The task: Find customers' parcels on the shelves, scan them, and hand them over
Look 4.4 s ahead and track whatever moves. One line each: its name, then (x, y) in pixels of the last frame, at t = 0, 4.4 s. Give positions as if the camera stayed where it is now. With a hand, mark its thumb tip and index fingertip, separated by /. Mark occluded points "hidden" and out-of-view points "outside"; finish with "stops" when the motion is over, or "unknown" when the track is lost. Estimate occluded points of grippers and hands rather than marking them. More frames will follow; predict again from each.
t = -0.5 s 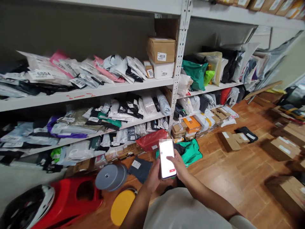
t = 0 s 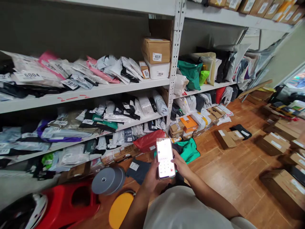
smartphone: (165, 158) (136, 173)
right hand: (171, 162)/(167, 149) (136, 169)/(135, 170)

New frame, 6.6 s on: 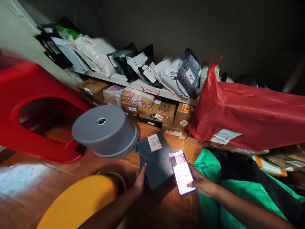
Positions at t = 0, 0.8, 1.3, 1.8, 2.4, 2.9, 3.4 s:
smartphone: (183, 172) (208, 190) (180, 187) (178, 184) stops
dark gray plastic mailer parcel: (155, 159) (154, 143) (154, 146) (153, 133) (154, 139) (156, 110) (157, 106)
left hand: (147, 164)/(147, 167) (145, 151)/(142, 141) (139, 150)/(139, 146) unknown
right hand: (190, 188)/(182, 162) (212, 186)/(203, 176) (181, 183)/(175, 184) (167, 149)/(170, 141) (169, 154)/(173, 146) (167, 119)/(168, 118) (169, 110)/(168, 112)

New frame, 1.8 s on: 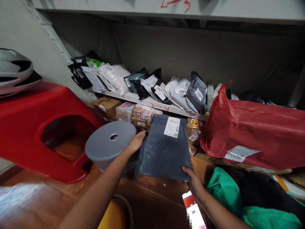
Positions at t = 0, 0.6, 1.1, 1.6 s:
dark gray plastic mailer parcel: (165, 148) (165, 155) (167, 125) (167, 121)
right hand: (181, 167)/(183, 158) (183, 173)/(186, 163) (178, 134)/(179, 133) (179, 125)/(178, 127)

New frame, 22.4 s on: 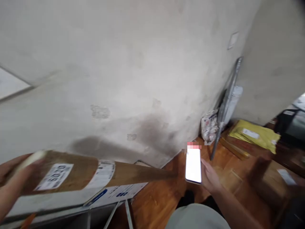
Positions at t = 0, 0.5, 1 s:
smartphone: (193, 163) (199, 183) (191, 217)
right hand: (201, 161)/(194, 162) (202, 178)/(196, 172) (193, 209)/(190, 200)

